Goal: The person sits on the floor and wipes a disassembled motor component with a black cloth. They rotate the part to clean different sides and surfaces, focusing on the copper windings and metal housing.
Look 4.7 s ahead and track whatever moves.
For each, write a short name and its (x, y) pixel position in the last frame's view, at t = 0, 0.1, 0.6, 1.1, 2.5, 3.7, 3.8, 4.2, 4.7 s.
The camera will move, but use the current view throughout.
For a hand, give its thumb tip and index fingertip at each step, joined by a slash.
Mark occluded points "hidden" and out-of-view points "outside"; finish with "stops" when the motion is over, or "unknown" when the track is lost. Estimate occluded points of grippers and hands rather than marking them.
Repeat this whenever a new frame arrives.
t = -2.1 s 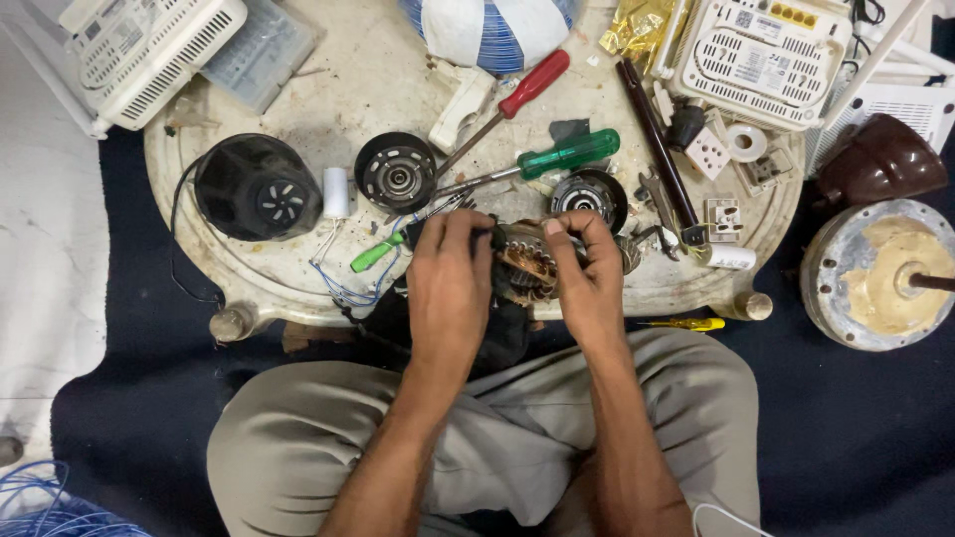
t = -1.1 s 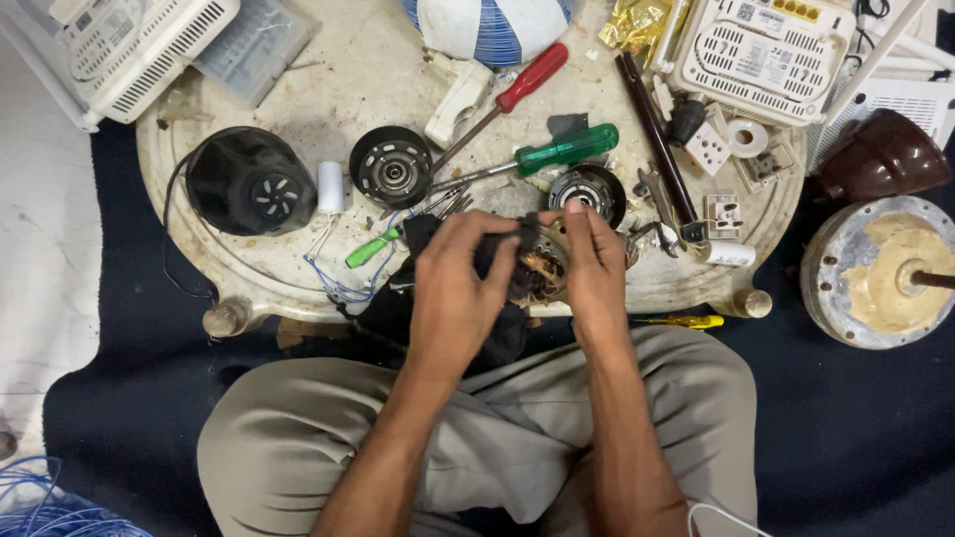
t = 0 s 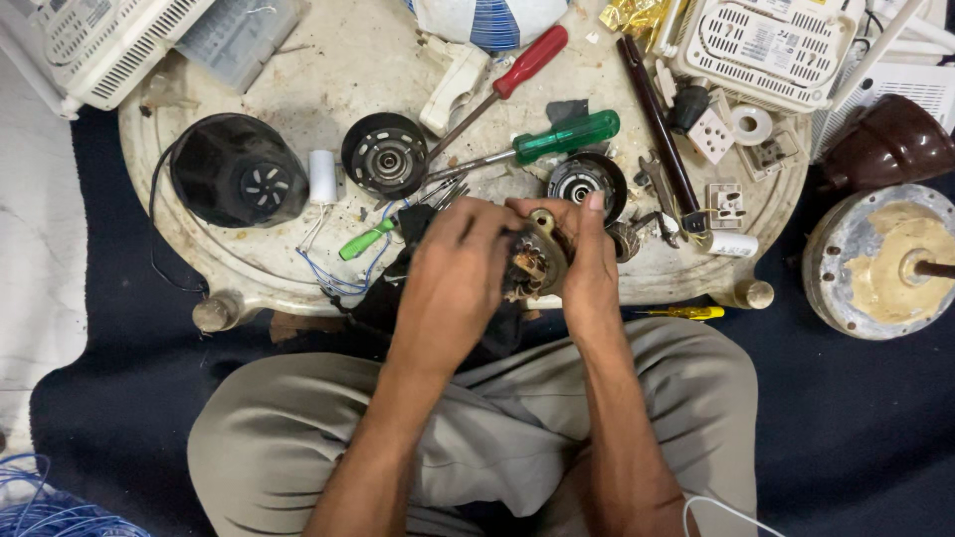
motor stator with copper windings: (534, 257) (544, 260) (545, 261) (539, 265) (523, 251) (519, 251) (515, 251) (526, 257) (522, 255)
left hand: (504, 239)/(511, 220) (534, 263)/(548, 245) (520, 262)/(542, 239) (515, 246)/(528, 233) (479, 226)/(468, 208) (485, 231)/(476, 211) (472, 232)/(461, 212) (515, 254)/(510, 228) (505, 248)/(500, 218)
right hand: (604, 194)/(519, 206) (617, 196)/(520, 207) (617, 197)/(518, 205) (556, 202)/(534, 210) (564, 212)/(522, 214) (551, 235)/(532, 208) (553, 236)/(531, 208) (545, 205)/(527, 191) (538, 206)/(516, 188)

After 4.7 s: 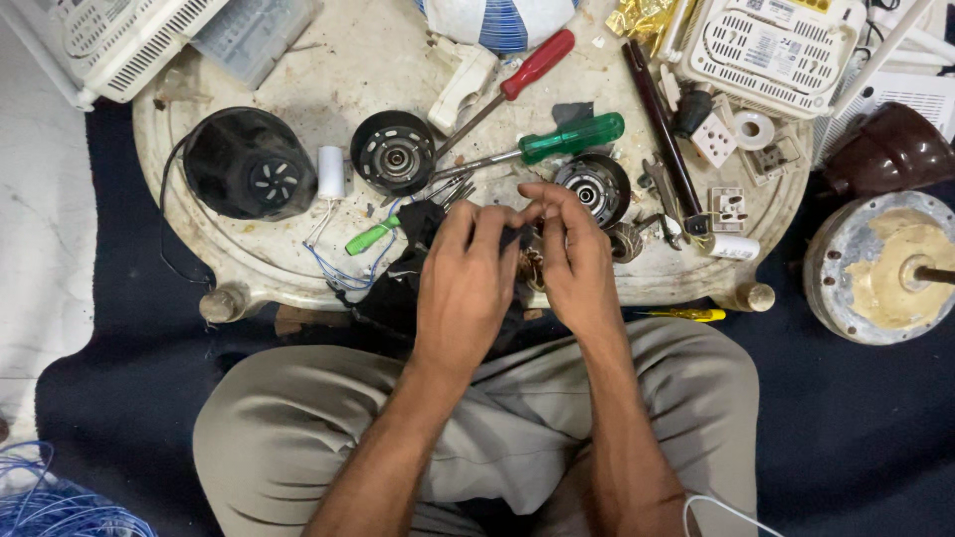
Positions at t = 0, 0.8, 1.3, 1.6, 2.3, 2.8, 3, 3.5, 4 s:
black cloth: (403, 280) (402, 292) (415, 280) (403, 285) (392, 293) (388, 298) (389, 296) (394, 296) (491, 302)
left hand: (516, 245)/(512, 216) (519, 241)/(506, 219) (545, 268)/(554, 247) (505, 260)/(516, 218) (499, 240)/(496, 219) (500, 229)/(497, 211) (481, 210)/(472, 198) (495, 231)/(487, 216) (484, 224)/(469, 206)
right hand: (548, 206)/(527, 188) (550, 215)/(530, 199) (610, 206)/(537, 187) (608, 205)/(534, 185) (562, 200)/(525, 195) (556, 197)/(522, 198) (553, 197)/(522, 198) (523, 213)/(512, 201) (529, 216)/(517, 210)

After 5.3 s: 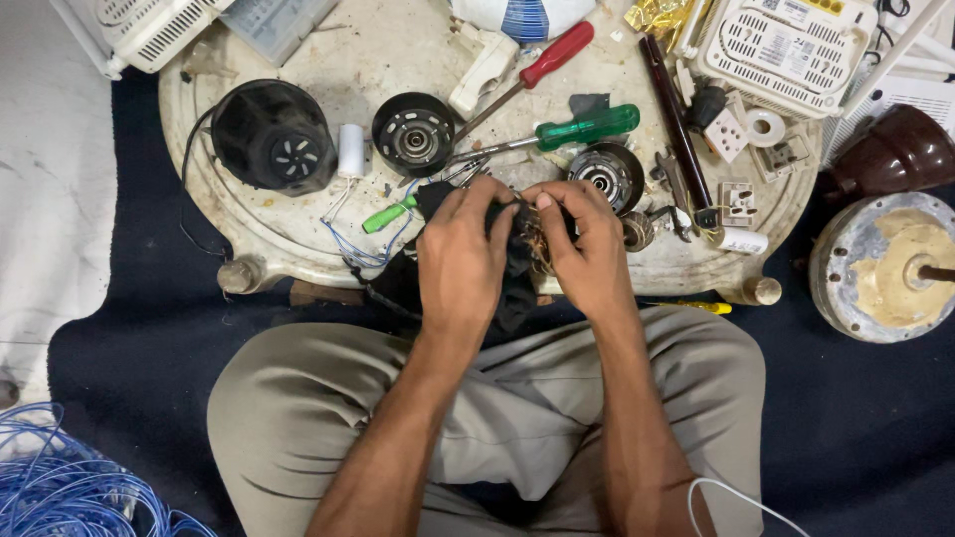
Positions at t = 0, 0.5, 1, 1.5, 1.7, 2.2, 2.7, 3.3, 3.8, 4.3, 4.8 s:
motor stator with copper windings: (530, 234) (531, 235) (530, 236) (531, 234) (530, 235) (539, 240) (538, 239) (524, 233) (530, 229) (537, 214) (550, 221)
black cloth: (507, 283) (508, 284) (509, 282) (509, 283) (508, 281) (414, 265) (413, 264) (500, 290) (507, 291) (412, 251) (432, 244)
left hand: (510, 208)/(500, 194) (510, 208)/(496, 196) (501, 198)/(483, 189) (499, 205)/(483, 194) (499, 201)/(480, 194) (522, 223)/(519, 208) (520, 221)/(520, 203) (476, 225)/(481, 212) (495, 219)/(487, 202) (501, 218)/(514, 195) (540, 229)/(558, 206)
right hand: (542, 199)/(532, 194) (544, 198)/(536, 188) (544, 198)/(536, 190) (545, 199)/(537, 191) (545, 200)/(534, 192) (567, 184)/(542, 182) (565, 186)/(541, 180) (553, 187)/(535, 181) (523, 204)/(529, 193) (575, 188)/(562, 182) (573, 184)/(565, 177)

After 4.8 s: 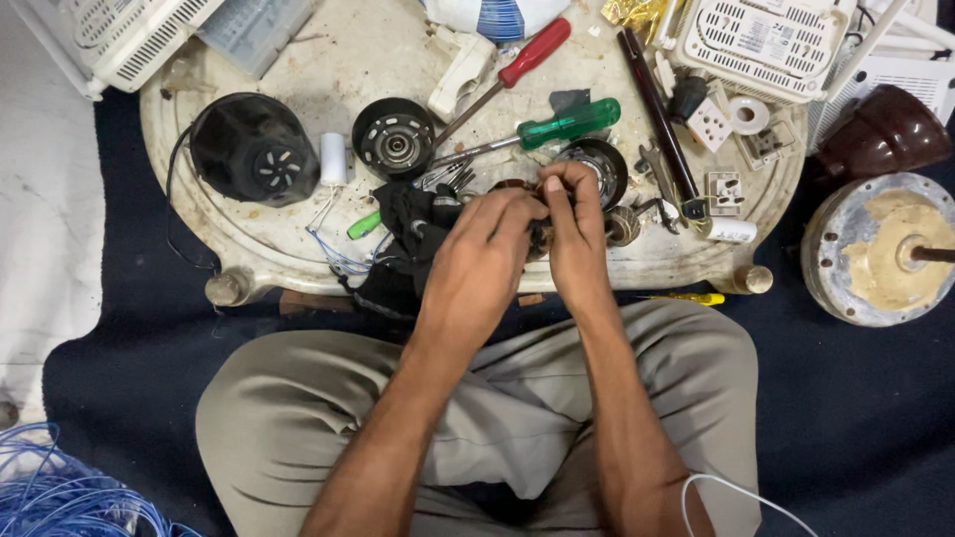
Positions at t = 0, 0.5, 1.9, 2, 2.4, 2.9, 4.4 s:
motor stator with copper windings: (533, 222) (526, 227) (514, 216) (528, 225) (504, 220) (502, 222) (514, 216)
left hand: (519, 231)/(535, 208) (503, 228)/(515, 203) (540, 253)/(553, 228) (518, 228)/(528, 205) (483, 215)/(483, 188) (484, 213)/(485, 193) (498, 247)/(508, 229)
right hand: (554, 184)/(546, 178) (549, 186)/(527, 168) (561, 184)/(527, 158) (567, 179)/(528, 160) (527, 192)/(519, 164) (518, 192)/(517, 157) (549, 187)/(548, 156)

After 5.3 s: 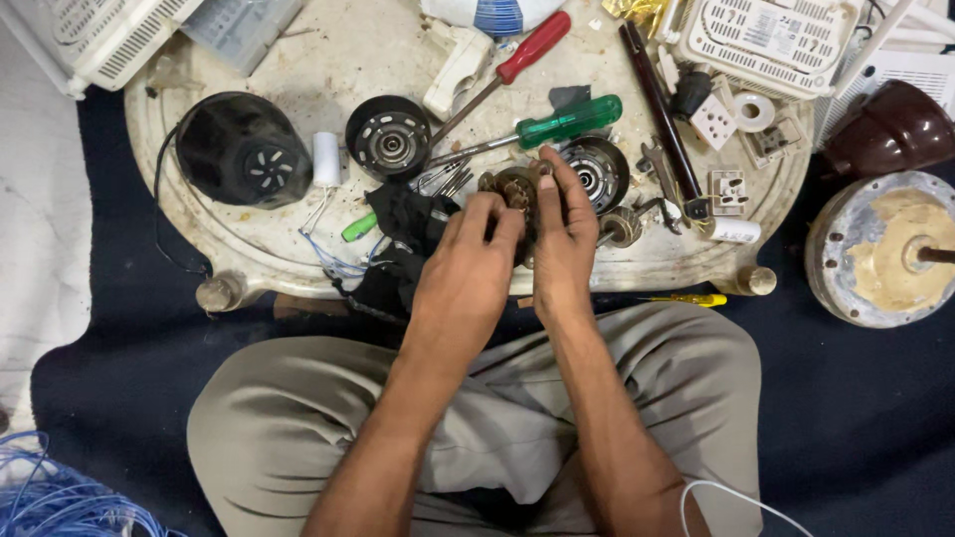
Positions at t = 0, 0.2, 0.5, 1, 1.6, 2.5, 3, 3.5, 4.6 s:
motor stator with copper windings: (515, 207) (508, 213) (507, 210) (511, 211) (526, 204) (533, 185) (544, 184) (533, 191) (533, 203)
black cloth: (407, 246) (403, 246) (397, 256) (465, 259) (412, 252) (425, 244) (421, 247) (417, 252) (480, 270)
left hand: (504, 245)/(513, 219) (483, 259)/(492, 244) (493, 252)/(504, 226) (469, 225)/(450, 197) (507, 258)/(525, 221) (517, 236)/(530, 211) (510, 236)/(528, 212) (511, 244)/(512, 225) (446, 222)/(449, 190)
right hand: (546, 182)/(542, 154) (549, 180)/(546, 152) (535, 184)/(531, 158) (541, 199)/(547, 187) (579, 179)/(543, 194) (569, 178)/(562, 180) (565, 182)/(556, 170) (567, 185)/(548, 181) (556, 182)/(559, 172)

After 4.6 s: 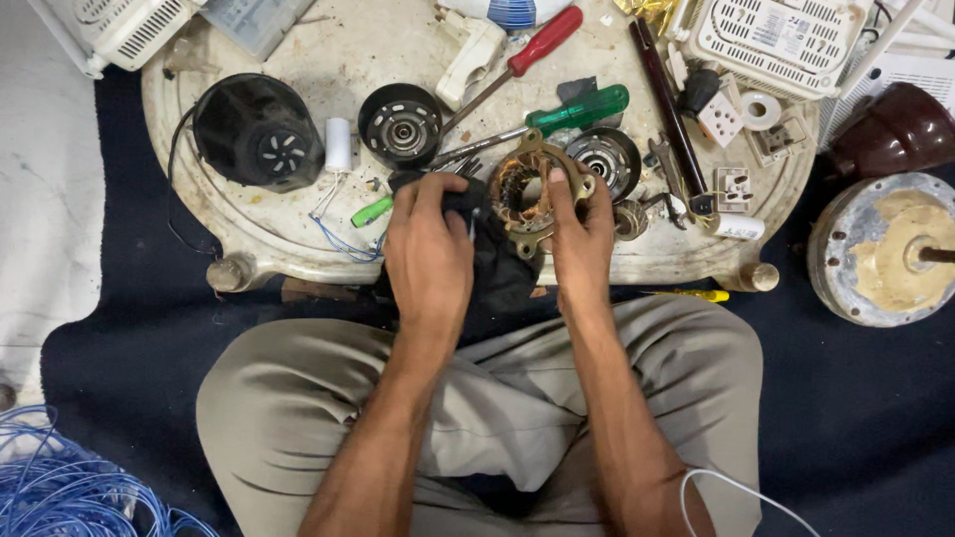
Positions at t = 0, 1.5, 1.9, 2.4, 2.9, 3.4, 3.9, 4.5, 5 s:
black cloth: (483, 261) (427, 253) (427, 245) (493, 285) (430, 256) (434, 248) (515, 285) (504, 289) (517, 291)
left hand: (450, 212)/(453, 180) (503, 234)/(486, 231) (502, 224)/(477, 210) (465, 207)/(453, 199) (513, 251)/(515, 222) (507, 263)/(514, 224) (501, 261)/(511, 238) (527, 235)/(543, 204) (521, 244)/(527, 223)
right hand: (561, 173)/(563, 164) (539, 189)/(573, 170) (533, 195)/(569, 165) (553, 188)/(556, 164) (563, 188)/(559, 165) (565, 191)/(559, 166) (562, 192)/(558, 166) (566, 185)/(562, 162) (570, 188)/(568, 164)

